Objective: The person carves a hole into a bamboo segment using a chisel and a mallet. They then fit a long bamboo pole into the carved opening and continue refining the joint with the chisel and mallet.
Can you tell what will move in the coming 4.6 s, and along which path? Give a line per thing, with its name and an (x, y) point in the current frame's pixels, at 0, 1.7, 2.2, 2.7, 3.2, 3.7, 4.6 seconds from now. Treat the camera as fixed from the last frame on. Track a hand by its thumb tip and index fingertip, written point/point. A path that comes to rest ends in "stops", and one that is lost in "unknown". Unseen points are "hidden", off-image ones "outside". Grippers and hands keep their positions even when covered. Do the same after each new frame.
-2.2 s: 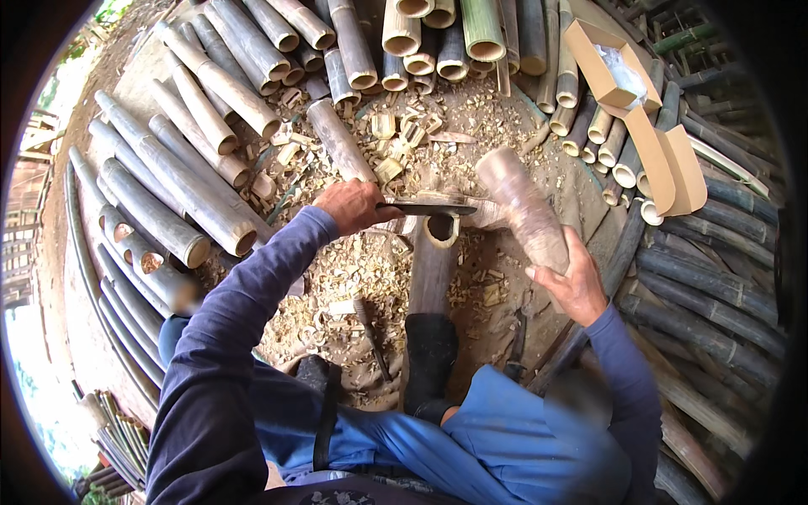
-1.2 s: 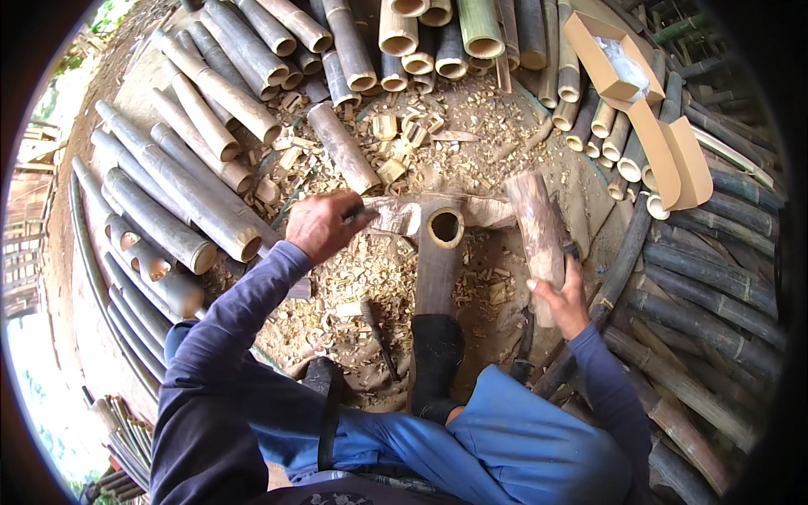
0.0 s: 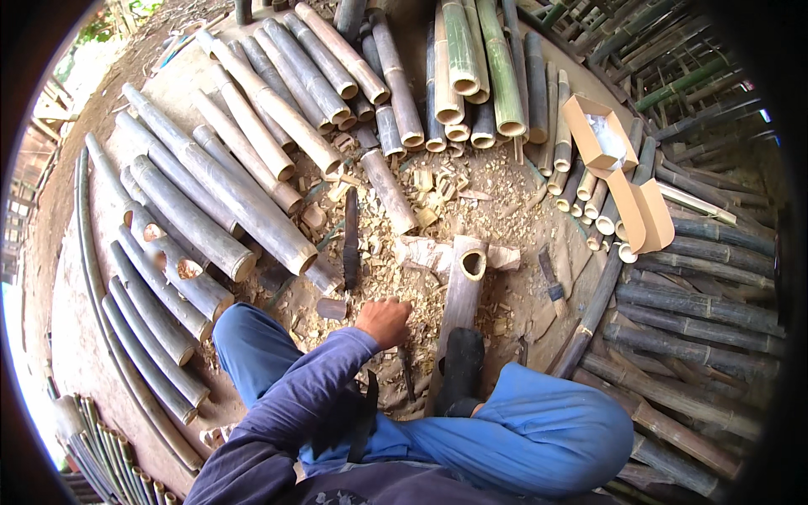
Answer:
curved carving knife with wrapped handle: (552, 280) (552, 280) (552, 280) (552, 277) (548, 276) (543, 290) (529, 309)
short dark bamboo offcut: (332, 308) (332, 308) (332, 308) (332, 308) (332, 308) (332, 308) (305, 300)
curved bamboo scrap: hidden (452, 195) (436, 192) hidden hidden hidden hidden
left hand: (407, 329)/(404, 311) (437, 216)/(446, 201) (423, 195)/(432, 184) (338, 30)/outside (343, 228)/(334, 215) (310, 212)/(312, 207) (288, 295)/(276, 302)
right hand: (456, 372)/(469, 359) (552, 311)/(565, 289) (545, 309)/(559, 293) (542, 307)/(558, 289) (543, 304)/(558, 286) (537, 316)/(542, 305) (521, 325)/(523, 310)

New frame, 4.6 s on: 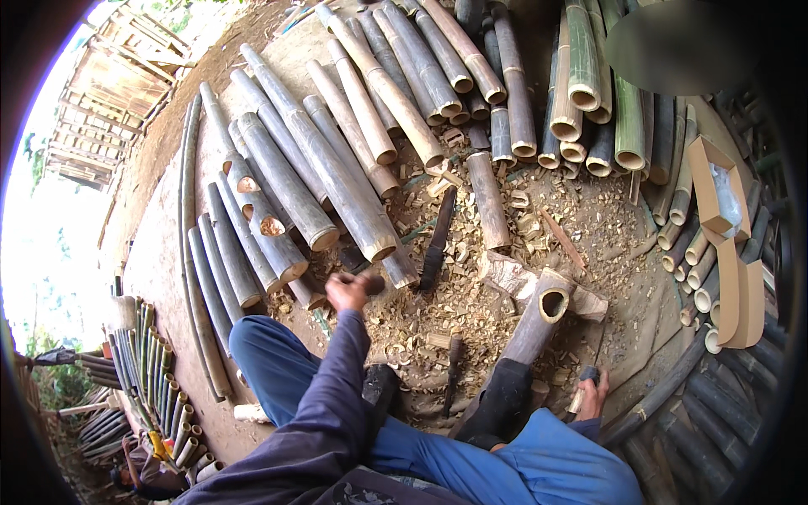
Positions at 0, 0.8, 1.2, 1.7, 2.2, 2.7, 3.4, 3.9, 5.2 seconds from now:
curved carving knife with wrapped handle: (588, 372) (575, 372) (572, 370) (597, 380) (571, 333) (566, 330) (559, 325) (553, 321) (549, 340)
short dark bamboo offcut: (371, 285) (349, 261) (284, 88) hidden hidden hidden hidden hidden hidden
left hand: (359, 275)/(346, 277) (359, 275)/(348, 257) (312, 114)/(292, 92) (542, 224)/(546, 185) (588, 408)/(631, 396) (588, 355)/(629, 333) (591, 359)/(624, 294) (599, 354)/(610, 292) (508, 405)/(496, 380)
right hand: (580, 381)/(588, 364) (563, 383)/(574, 368) (567, 382)/(580, 366) (582, 384)/(586, 375) (563, 352)/(562, 344) (575, 320)/(583, 309) (578, 352)/(576, 334) (573, 341)/(575, 325) (540, 333)/(531, 349)

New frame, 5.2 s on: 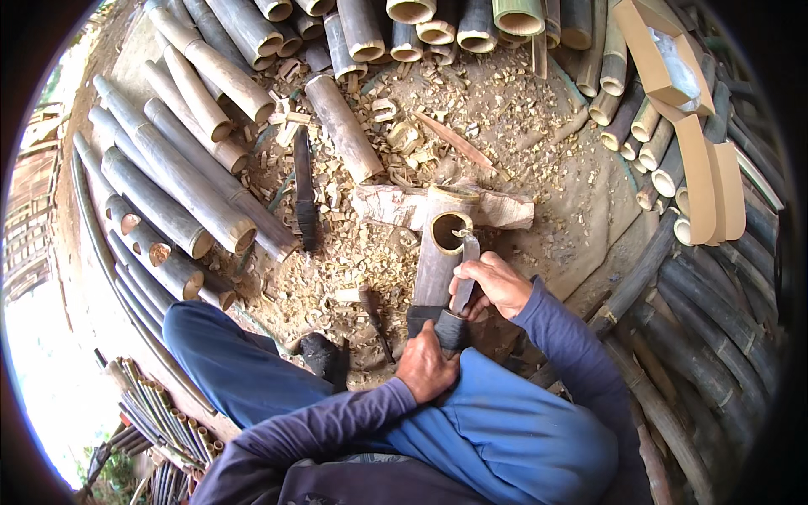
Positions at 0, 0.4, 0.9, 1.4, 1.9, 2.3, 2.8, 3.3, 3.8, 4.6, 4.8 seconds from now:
curved carving knife with wrapped handle: (462, 285) (422, 283) (438, 286) (425, 264) (415, 260) (465, 239) (459, 241) (431, 235) (419, 284) stops
left hand: (445, 352)/(426, 327) (362, 309)/(360, 290) (429, 346)/(413, 318) (384, 297)/(366, 285) (378, 299)/(364, 278) (418, 250)/(414, 241) (412, 228)/(408, 228) (390, 243)/(382, 243) (366, 297)/(365, 290) (374, 313)/(366, 298) (358, 309)/(351, 298)
right hand: (459, 269)/(454, 288) (444, 270)/(421, 275) (436, 265)/(429, 281) (443, 243)/(425, 251) (431, 243)/(416, 247) (462, 235)/(450, 231) (459, 235)/(451, 229) (452, 228)/(438, 225) (442, 267)/(419, 268) stops

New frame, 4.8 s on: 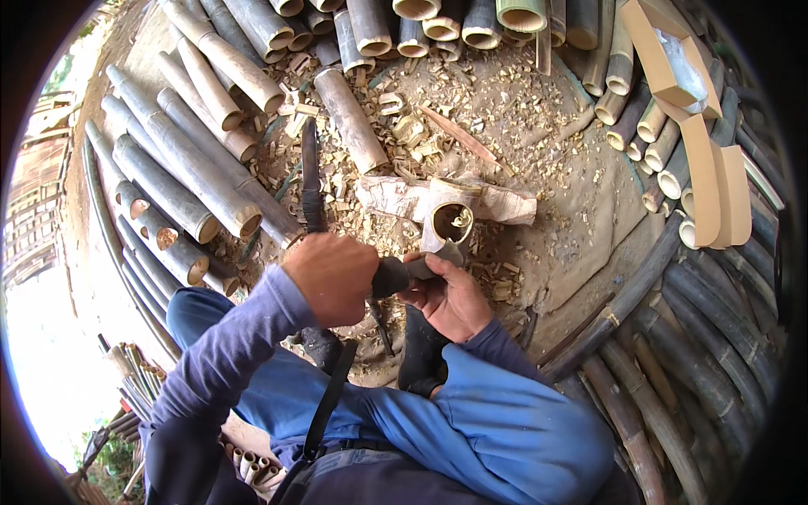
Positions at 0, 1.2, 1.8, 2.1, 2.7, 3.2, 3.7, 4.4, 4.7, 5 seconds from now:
curved carving knife with wrapped handle: (412, 270) (429, 227) (435, 248) (481, 250) (485, 215) (456, 210) (482, 248) (469, 251) (462, 238) (496, 287)
left hand: (351, 296)/(345, 285) (381, 227)/(374, 228) (403, 284)/(391, 279) (504, 308)/(550, 288) (519, 266)/(561, 219) (521, 211)/(536, 150) (534, 264)/(554, 175) (525, 283)/(542, 218) (468, 303)/(504, 286) (498, 313)/(528, 276)
right hand: (436, 258)/(411, 259) (444, 219)/(431, 218) (444, 244)/(421, 239) (483, 259)/(478, 248) (515, 211)/(519, 203) (504, 197)/(501, 180) (527, 249)/(514, 225) (516, 270)/(506, 245) (460, 270)/(459, 247) (477, 270)/(479, 253)

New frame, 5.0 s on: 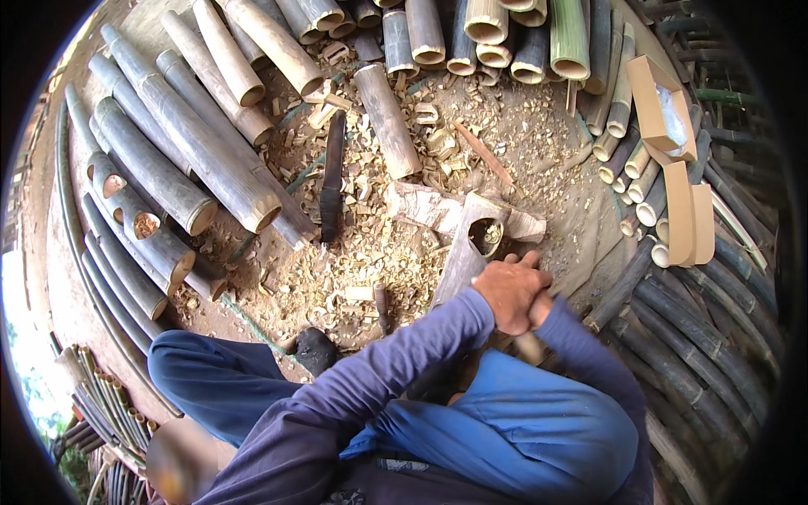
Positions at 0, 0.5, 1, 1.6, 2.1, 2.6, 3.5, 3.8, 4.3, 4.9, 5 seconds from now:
curved carving knife with wrapped handle: (509, 297) (476, 262) (448, 256) (475, 293) (464, 243) (499, 262) (507, 237) (485, 222) (497, 260) (494, 264) (493, 267)
left hand: (518, 319)/(542, 286) (493, 315)/(530, 276) (421, 240)/(419, 235) (466, 346)/(450, 322) (423, 239)/(418, 236) (523, 323)/(563, 299) (537, 285)/(578, 261) (549, 237)/(575, 185) (550, 266)/(567, 191) (553, 285)/(559, 209) (549, 293)/(565, 216)
right hand: (486, 281)/(487, 265) (478, 253)/(462, 254) (465, 253)/(442, 249) (477, 276)/(470, 300) (479, 231)/(459, 229) (499, 282)/(490, 272) (529, 245)/(537, 231) (524, 224)/(526, 194) (531, 253)/(522, 230) (530, 281)/(522, 254) (528, 285)/(519, 259)

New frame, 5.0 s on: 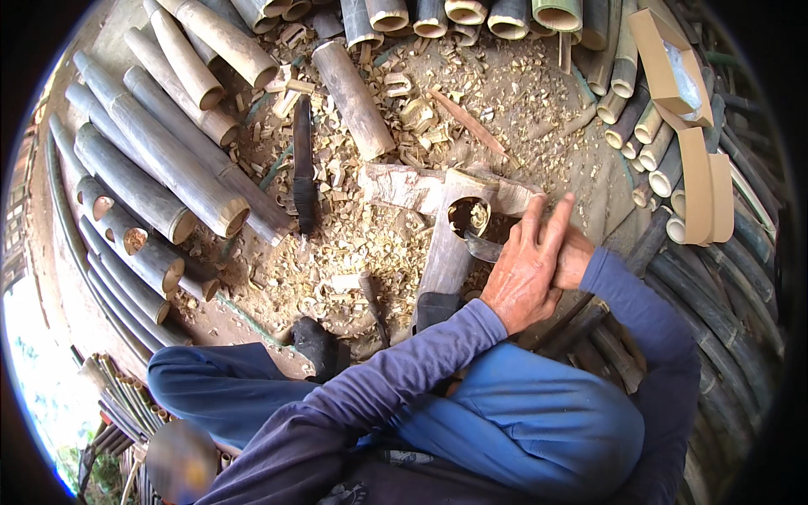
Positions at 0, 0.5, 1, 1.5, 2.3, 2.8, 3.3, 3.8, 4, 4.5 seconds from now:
curved carving knife with wrapped handle: (486, 250) (502, 268) (500, 273) (466, 291) (442, 281) (485, 282) (454, 226) (495, 236) (488, 267) (478, 205)
left hand: (548, 281)/(564, 194) (511, 305)/(542, 255) (513, 310)/(543, 259) (427, 350)/(424, 285) (410, 335)/(392, 306) (483, 347)/(453, 312) (413, 261)/(388, 243) (454, 275)/(444, 271) (458, 348)/(470, 328) (540, 233)/(585, 181)
right hand: (528, 268)/(519, 238) (486, 268)/(486, 236) (483, 265)/(488, 229) (474, 277)/(451, 278) (463, 250)/(440, 266) (475, 271)/(467, 279) (460, 210)/(442, 212) (485, 238)/(447, 233) (482, 276)/(459, 267) (519, 202)/(525, 181)

